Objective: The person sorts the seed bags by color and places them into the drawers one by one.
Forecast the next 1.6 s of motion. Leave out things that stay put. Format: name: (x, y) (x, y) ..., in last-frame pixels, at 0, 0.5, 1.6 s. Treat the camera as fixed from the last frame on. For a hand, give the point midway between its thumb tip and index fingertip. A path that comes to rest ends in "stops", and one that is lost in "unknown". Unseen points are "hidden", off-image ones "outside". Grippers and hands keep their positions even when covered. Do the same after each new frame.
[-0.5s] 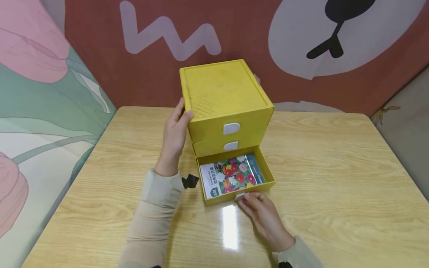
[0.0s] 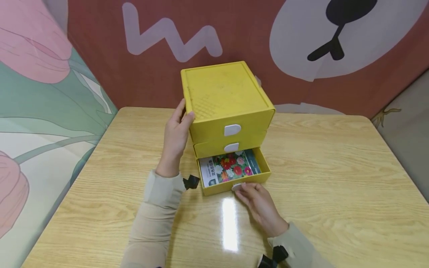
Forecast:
right hand: (245, 186) (241, 176) unknown

